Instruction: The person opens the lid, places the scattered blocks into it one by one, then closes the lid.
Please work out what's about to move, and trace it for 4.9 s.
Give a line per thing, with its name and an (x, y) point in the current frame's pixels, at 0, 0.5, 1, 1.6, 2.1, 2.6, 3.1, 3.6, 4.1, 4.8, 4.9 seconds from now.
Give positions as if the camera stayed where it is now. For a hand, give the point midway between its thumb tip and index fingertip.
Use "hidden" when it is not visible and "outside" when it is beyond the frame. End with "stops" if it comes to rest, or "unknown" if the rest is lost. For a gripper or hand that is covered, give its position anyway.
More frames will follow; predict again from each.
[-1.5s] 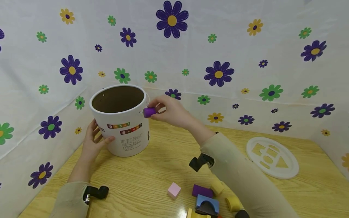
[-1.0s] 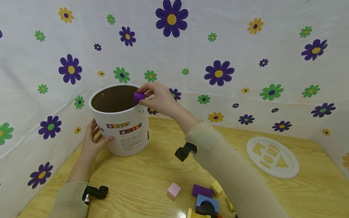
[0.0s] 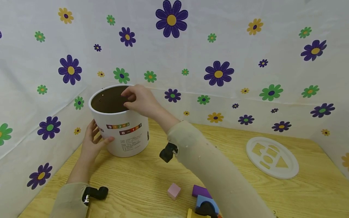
pink cube block: (174, 191) (174, 191) (174, 191) (174, 191) (174, 191) (173, 191) (175, 191) (175, 190) (175, 183) (169, 159) (167, 155)
right hand: (126, 101) (131, 103) (152, 119) (171, 155) (172, 175) (171, 186) (173, 189) (175, 186) (176, 178) (171, 155) (169, 150)

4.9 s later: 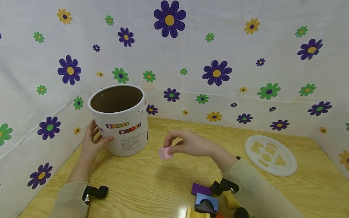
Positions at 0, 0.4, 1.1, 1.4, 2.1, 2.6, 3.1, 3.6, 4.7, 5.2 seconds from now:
pink cube block: (166, 153) (157, 138) (140, 114) (140, 158) (140, 158) (140, 163) (140, 163) (142, 150) (126, 100) hidden
right hand: (168, 149) (159, 134) (144, 110) (138, 111) (141, 144) (139, 161) (140, 162) (143, 148) (130, 99) (130, 102)

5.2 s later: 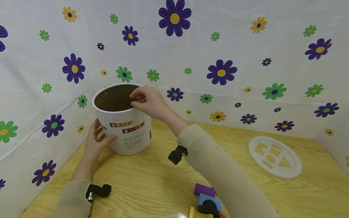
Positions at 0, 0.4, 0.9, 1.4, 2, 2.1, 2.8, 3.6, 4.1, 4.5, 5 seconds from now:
purple rectangular block: (204, 191) (204, 191) (204, 191) (204, 191) (203, 191) (203, 191) (204, 190) (206, 189) (198, 176) (187, 160) (172, 137)
right hand: (134, 101) (138, 105) (164, 133) (195, 169) (198, 185) (199, 185) (199, 186) (200, 181) (195, 168) (186, 152) (174, 130)

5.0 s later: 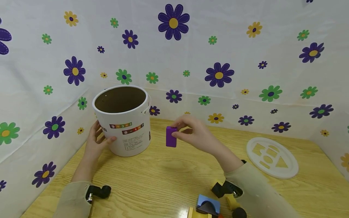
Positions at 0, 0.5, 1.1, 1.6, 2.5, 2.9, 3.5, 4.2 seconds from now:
purple rectangular block: (171, 137) (158, 119) (143, 102) (134, 98) hidden hidden hidden hidden
right hand: (173, 131) (163, 113) (147, 97) (137, 94) (140, 102) (152, 116) (180, 146) (208, 173)

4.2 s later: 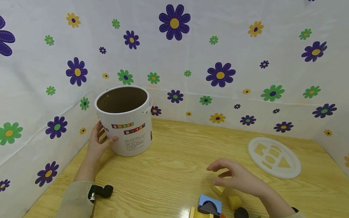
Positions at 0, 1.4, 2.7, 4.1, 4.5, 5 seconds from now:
yellow cube block: (218, 188) (215, 185) (171, 134) (131, 102) hidden hidden
right hand: (209, 173) (212, 182) (171, 134) (130, 102) (130, 102) (134, 105)

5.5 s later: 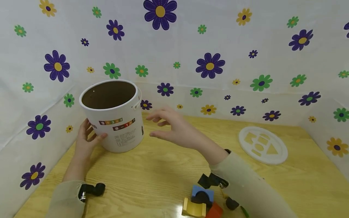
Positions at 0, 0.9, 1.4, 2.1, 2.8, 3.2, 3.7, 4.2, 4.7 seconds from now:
blue arch block: (203, 193) (203, 193) (202, 193) (199, 187) (178, 160) (163, 140) (142, 117) (124, 90) (119, 91)
right hand: (151, 127) (195, 185) (197, 190) (193, 180) (175, 154) (161, 137) (141, 113) (128, 88) (125, 87)

